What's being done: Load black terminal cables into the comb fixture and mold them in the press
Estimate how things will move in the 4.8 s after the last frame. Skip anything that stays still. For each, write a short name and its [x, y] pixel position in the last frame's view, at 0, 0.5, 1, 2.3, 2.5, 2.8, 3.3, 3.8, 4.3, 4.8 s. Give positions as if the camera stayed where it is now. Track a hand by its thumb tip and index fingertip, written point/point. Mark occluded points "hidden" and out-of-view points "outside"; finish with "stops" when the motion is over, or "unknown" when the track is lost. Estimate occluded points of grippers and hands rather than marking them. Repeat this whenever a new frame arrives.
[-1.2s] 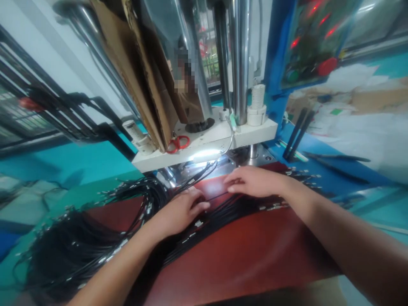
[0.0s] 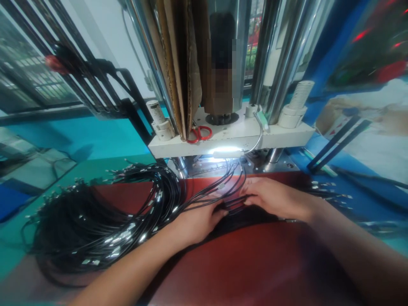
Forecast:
bunch of black terminal cables: [233, 205] [233, 204] [227, 195] [231, 205] [232, 206] [232, 205] [229, 189] [238, 205] [292, 228] [265, 215]
left hand: [227, 212]/[230, 201] [225, 211]/[226, 201] [223, 207]/[222, 202] [221, 218]/[220, 213] [222, 216]/[220, 214] [222, 213]/[220, 212] [220, 200]/[215, 207] [225, 224]/[219, 232] [300, 253]/[296, 253] [264, 234]/[266, 230]
right hand: [244, 201]/[239, 205] [249, 197]/[238, 197] [246, 191]/[235, 191] [247, 205]/[242, 206] [247, 206]/[240, 207] [245, 207]/[238, 203] [250, 187]/[245, 180] [311, 176]/[298, 174] [357, 184]/[344, 194] [316, 249]/[298, 225]

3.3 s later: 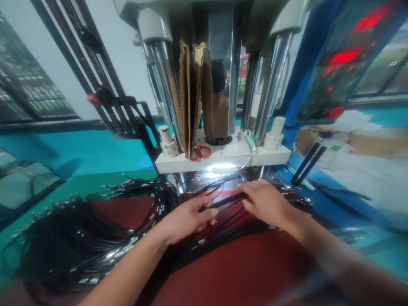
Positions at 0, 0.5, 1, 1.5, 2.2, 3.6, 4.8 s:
bunch of black terminal cables: [226, 201] [235, 216] [279, 232] [256, 219] [262, 213] [262, 217] [269, 212]
left hand: [220, 209]/[215, 217] [225, 229]/[220, 238] [285, 250]/[283, 253] [256, 235]/[258, 234] [253, 229]/[250, 224] [256, 228]/[252, 221] [261, 233]/[261, 218]
right hand: [245, 199]/[240, 193] [293, 189]/[283, 188] [321, 193]/[314, 201] [292, 240]/[280, 225] [275, 183]/[270, 187] [304, 165]/[304, 172] [271, 153]/[266, 161]

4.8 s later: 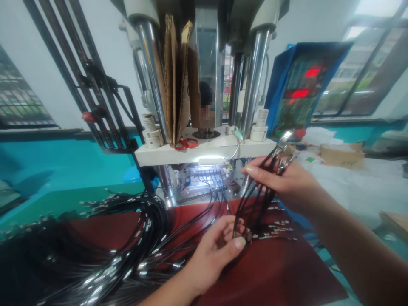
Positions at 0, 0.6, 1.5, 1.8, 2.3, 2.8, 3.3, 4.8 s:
bunch of black terminal cables: [247, 219] [248, 217] [261, 246] [269, 250] [266, 250] [266, 257] [259, 259] [254, 259]
left hand: [242, 240]/[243, 226] [257, 228]/[261, 230] [266, 247]/[267, 247] [267, 239]/[274, 237] [251, 232]/[255, 234] [271, 242]/[267, 236] [260, 248]/[259, 244] [276, 244]/[267, 246]
right hand: [246, 169]/[244, 175] [247, 169]/[241, 169] [246, 200]/[244, 189] [246, 206]/[242, 201] [243, 199]/[242, 205] [241, 209]/[238, 220] [219, 195]/[218, 194] [286, 230]/[272, 222]

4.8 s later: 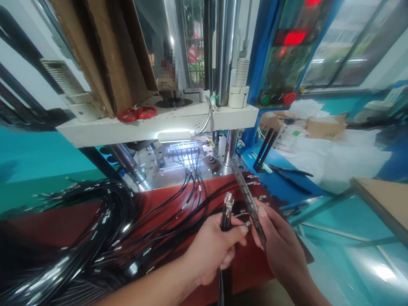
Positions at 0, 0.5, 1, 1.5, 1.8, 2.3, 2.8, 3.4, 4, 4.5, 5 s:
bunch of black terminal cables: [224, 242] [228, 243] [228, 243] [223, 245] [221, 245] [225, 247] [228, 252] [226, 250] [225, 249] [229, 253] [228, 254]
metal comb fixture bar: [249, 202] [246, 201] [242, 199] [252, 204] [252, 204] [249, 206] [245, 204] [245, 205] [250, 209] [245, 208] [243, 207]
left hand: [247, 225]/[240, 226] [251, 228]/[249, 239] [249, 227]/[248, 240] [237, 216]/[236, 213] [235, 208]/[235, 215] [247, 224]/[241, 221] [250, 224]/[243, 231] [248, 224]/[244, 228] [241, 221]/[234, 216] [248, 222]/[241, 229] [248, 222]/[239, 229]
right hand: [260, 209]/[248, 201] [256, 211]/[248, 199] [253, 215]/[245, 202] [264, 210]/[255, 205] [262, 213]/[254, 206] [259, 214]/[251, 204] [257, 215]/[250, 205] [257, 214]/[249, 205] [261, 217]/[254, 208] [257, 218]/[249, 207] [255, 221]/[248, 208]

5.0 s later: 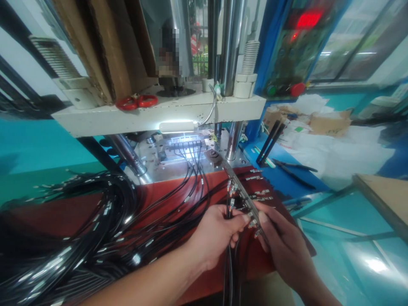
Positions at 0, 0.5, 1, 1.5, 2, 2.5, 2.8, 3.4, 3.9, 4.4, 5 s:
metal comb fixture bar: [247, 201] [249, 202] [258, 207] [260, 209] [252, 207] [248, 207] [253, 210] [254, 206] [253, 205] [249, 208] [252, 210]
left hand: [252, 215]/[242, 223] [247, 212]/[242, 216] [233, 203]/[238, 204] [244, 209]/[239, 207] [249, 215]/[246, 214] [247, 216]/[244, 216] [245, 205]/[240, 206] [237, 202]/[235, 205] [238, 203]/[234, 209] [241, 204]/[235, 213] [237, 200]/[235, 205]
right hand: [259, 215]/[251, 202] [262, 212]/[254, 202] [269, 213]/[261, 204] [271, 212]/[258, 201] [267, 214]/[253, 203] [263, 219]/[251, 203] [263, 215]/[252, 202] [267, 213]/[254, 202] [268, 215]/[255, 204] [265, 220]/[254, 206] [265, 217]/[253, 205]

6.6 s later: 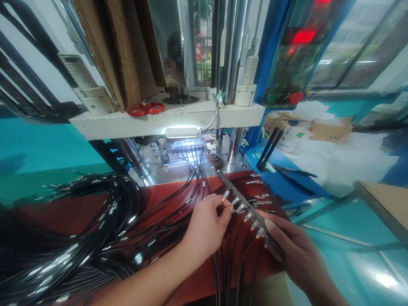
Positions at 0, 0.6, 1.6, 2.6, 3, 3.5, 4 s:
bunch of black terminal cables: [231, 250] [231, 251] [231, 248] [233, 249] [232, 251] [232, 237] [227, 230]
metal comb fixture bar: [251, 212] [249, 214] [252, 211] [252, 211] [250, 213] [247, 204] [244, 206]
left hand: [228, 208]/[233, 212] [231, 203]/[231, 212] [225, 199]/[225, 201] [229, 198]/[230, 202] [227, 198]/[229, 202] [192, 161]/[184, 163] [198, 158]/[201, 157]
right hand: [266, 222]/[254, 209] [263, 223]/[252, 210] [267, 218]/[255, 212] [266, 219]/[254, 210] [263, 220]/[251, 209] [251, 217]/[244, 210] [253, 218]/[248, 213]

